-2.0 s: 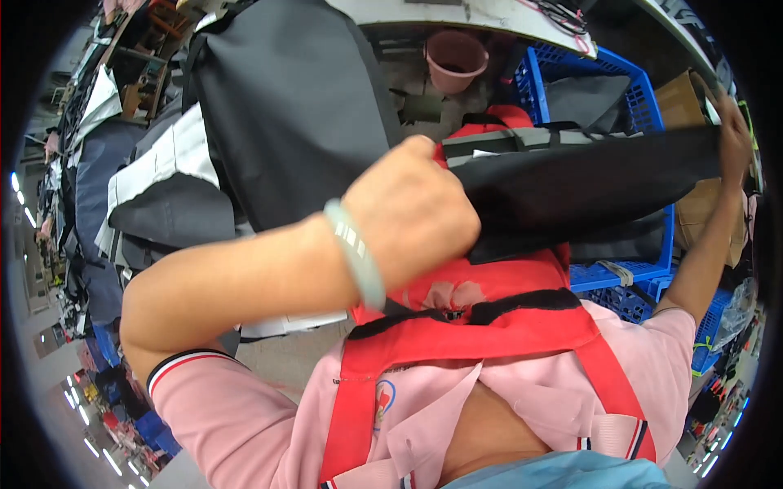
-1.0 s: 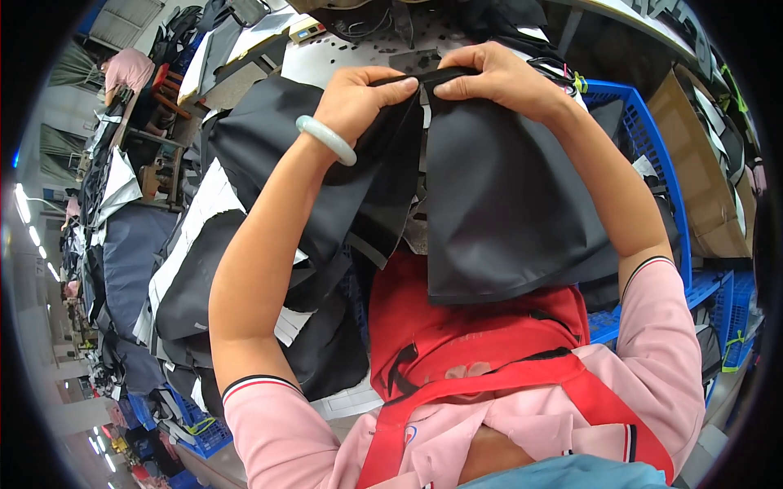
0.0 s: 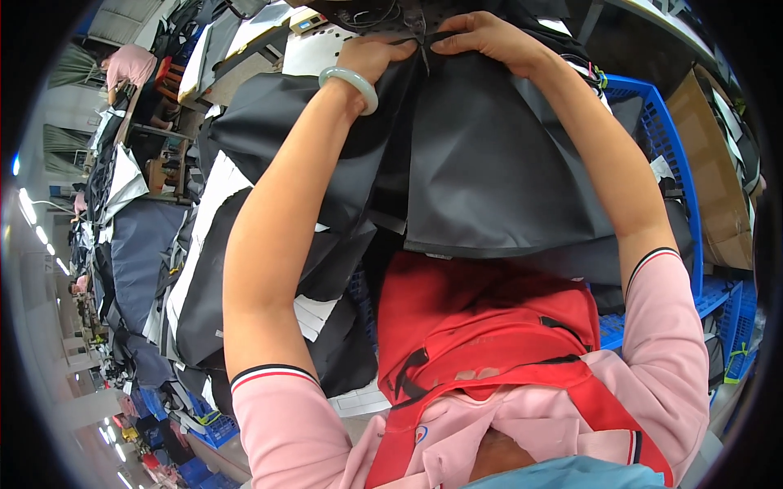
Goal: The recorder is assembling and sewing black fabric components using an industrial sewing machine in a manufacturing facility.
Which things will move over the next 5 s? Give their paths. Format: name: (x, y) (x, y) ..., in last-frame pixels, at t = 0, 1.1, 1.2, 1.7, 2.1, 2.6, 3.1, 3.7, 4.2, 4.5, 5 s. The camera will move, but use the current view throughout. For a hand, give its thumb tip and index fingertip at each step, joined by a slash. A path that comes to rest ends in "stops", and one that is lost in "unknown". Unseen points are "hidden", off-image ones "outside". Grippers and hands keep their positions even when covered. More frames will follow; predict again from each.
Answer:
black fabric bag panel: (502, 165) (641, 205) (644, 207) (651, 213) stops
black fabric bag panel: (324, 153) (317, 183) (326, 183) (333, 185) (335, 224) (312, 269) (296, 279) (327, 311) (370, 335) (408, 361) (399, 266)
left hand: (411, 45)/(409, 36) (262, 143)/(254, 131) (277, 160)/(270, 144) (251, 162)/(215, 146) (254, 213)/(239, 192) (258, 321)/(255, 300) (253, 326)/(250, 316) (263, 320)/(240, 261) (415, 236)/(416, 235) (471, 282)/(475, 265) (442, 106)/(438, 104)
right hand: (435, 49)/(429, 44) (752, 208)/(751, 193) unknown

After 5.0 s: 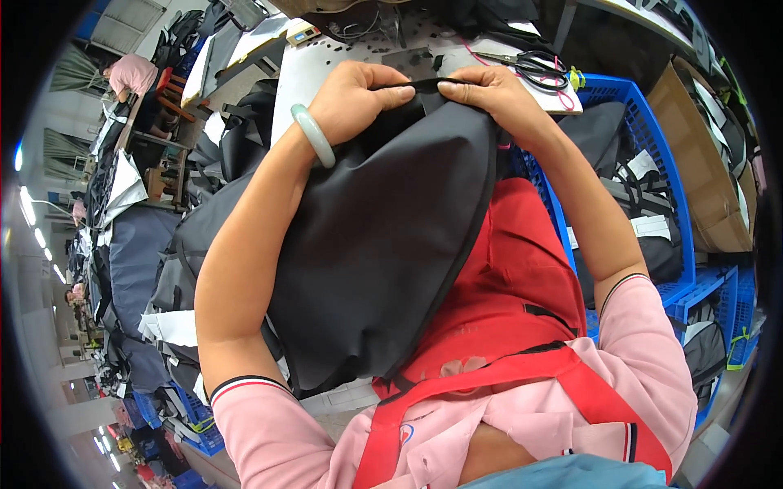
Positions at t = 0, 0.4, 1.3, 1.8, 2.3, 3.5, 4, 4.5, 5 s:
black fabric bag panel: (379, 238) (377, 215) (375, 198) (376, 194) (408, 269) hidden (557, 223) (547, 372) (520, 297)
black fabric bag panel: (190, 275) (190, 275) (190, 275) (190, 275) (190, 275) (190, 275) (235, 303) (281, 393) (248, 288)
left hand: (413, 95)/(411, 95) (399, 82)/(404, 82) (390, 57)/(390, 55) (388, 53)/(388, 48) (478, 127)/(479, 120) (315, 348)/(310, 346) (327, 268)/(303, 250) (406, 463)/(426, 456) (408, 220)/(415, 201)
right hand: (440, 90)/(436, 97) (424, 77)/(421, 75) (414, 54)/(413, 51) (416, 48)/(415, 46) (503, 143)/(501, 96) unknown

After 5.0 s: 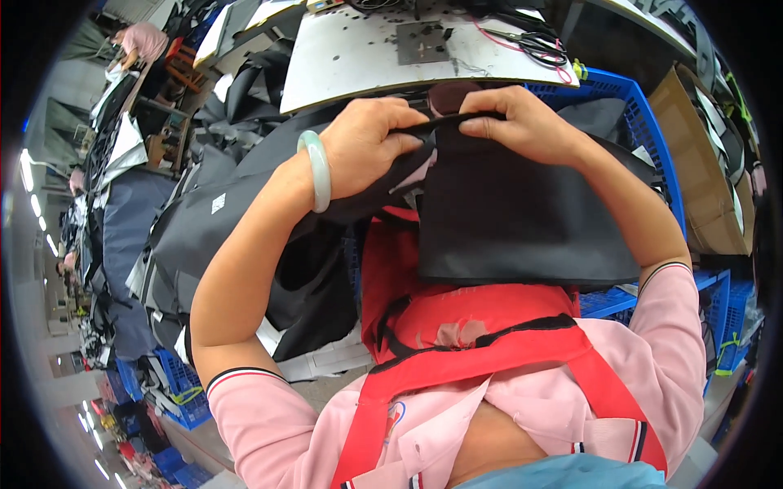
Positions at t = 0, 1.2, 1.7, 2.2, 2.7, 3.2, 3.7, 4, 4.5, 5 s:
black fabric bag panel: (520, 214) (478, 85) (476, 80) (536, 167) (643, 159) (604, 178) stops
black fabric bag panel: (251, 196) (328, 138) (338, 121) (308, 148) (340, 155) (298, 131) (337, 107) (361, 100) (379, 113) (512, 224)
left hand: (413, 145)/(420, 132) (405, 27)/(406, 30) (401, 18)/(403, 17) (436, 203)/(442, 197) (442, 257)/(445, 244) (231, 138)/(222, 142) (214, 145)/(224, 140) (295, 101)/(304, 96) (315, 104)/(349, 96) (503, 179)/(495, 171)
right hand: (465, 132)/(467, 128) (426, 25)/(427, 30) (432, 16)/(429, 17) (575, 165)/(560, 149) (660, 176)/(656, 150) (402, 243)/(377, 207) (464, 163)/(456, 159) (464, 170)/(457, 167) (484, 167)/(472, 159) (476, 101)/(451, 128)

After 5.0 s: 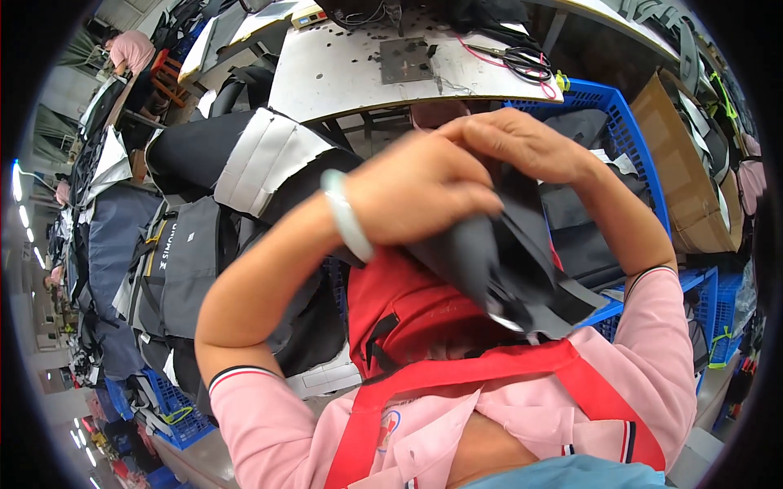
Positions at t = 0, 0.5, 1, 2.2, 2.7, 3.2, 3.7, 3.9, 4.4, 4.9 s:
black fabric bag panel: (502, 257) (425, 168) (420, 131) (423, 118) (508, 144) (560, 187) (594, 222) (606, 220) (568, 233) (520, 217)
black fabric bag panel: (263, 165) (263, 165) (263, 165) (263, 165) (263, 165) (300, 209) (322, 208) (326, 199) (319, 197) (277, 175)
left hand: (491, 206)/(483, 197) (408, 122)/(405, 112) (402, 61)/(402, 59) (386, 33)/(386, 32) (465, 130)/(462, 120) (243, 244)/(247, 240) (452, 188)/(460, 167) (446, 189)/(445, 171) (453, 200)/(449, 195) (393, 162)/(399, 139)
right hand: (465, 128)/(439, 154) (421, 115)/(418, 110) (417, 58)/(415, 62) (411, 36)/(409, 37) (471, 157)/(484, 147) unknown

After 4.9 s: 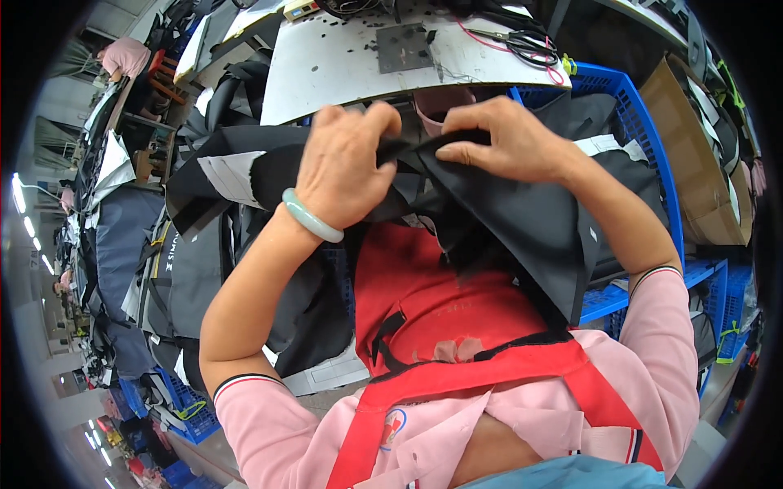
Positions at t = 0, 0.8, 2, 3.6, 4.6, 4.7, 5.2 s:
black fabric bag panel: (526, 214) (500, 148) (482, 137) hidden (604, 189) stops
black fabric bag panel: (269, 177) (305, 139) (292, 126) (329, 197) (314, 232) (324, 233) (403, 168)
left hand: (388, 159)/(393, 133) (417, 68)/(411, 52) (375, 23)/(373, 21) (329, 202)/(323, 199) (293, 261)/(299, 241) (305, 266)/(328, 252) (330, 123)/(328, 114)
right hand: (447, 155)/(450, 137) (420, 58)/(419, 52) (410, 22)/(415, 21) unknown

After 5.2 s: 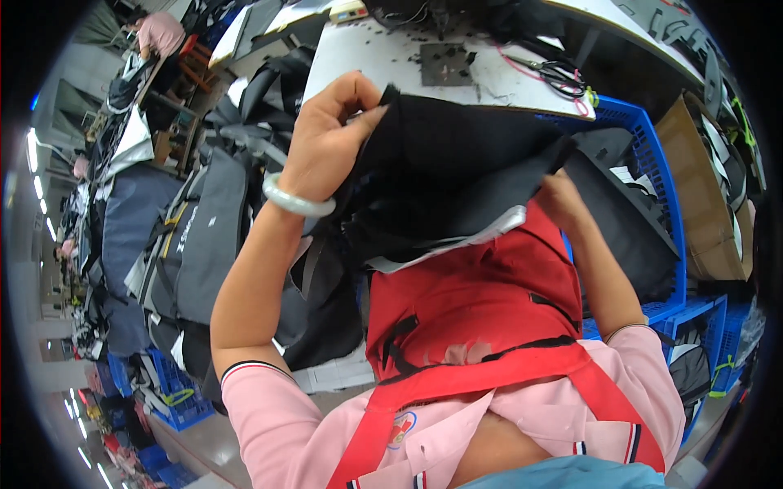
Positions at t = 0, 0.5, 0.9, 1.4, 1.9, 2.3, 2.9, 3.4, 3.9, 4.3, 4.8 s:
black fabric bag panel: (440, 177) (433, 130) (439, 117) (439, 115) (414, 226) (386, 262) (378, 289) (394, 267) (415, 222) (427, 186) (435, 176)
left hand: (387, 123)/(387, 114) (425, 52)/(419, 49) (425, 41)/(422, 37) (423, 41)/(422, 36) (343, 190)/(349, 204) (343, 301)/(336, 315) (437, 174)/(442, 118) (401, 154)/(403, 145) (427, 103)/(430, 110) (423, 52)/(426, 56) (414, 45)/(420, 47)
right hand: (527, 168)/(520, 157) (485, 162)/(469, 160) (491, 146)/(476, 145) (489, 147)/(476, 146) (507, 257)/(482, 245) (431, 167)/(437, 167) (418, 211)/(427, 204) (454, 184)/(445, 171) (477, 107)/(464, 109) (470, 57)/(462, 57) (459, 48)/(452, 51)

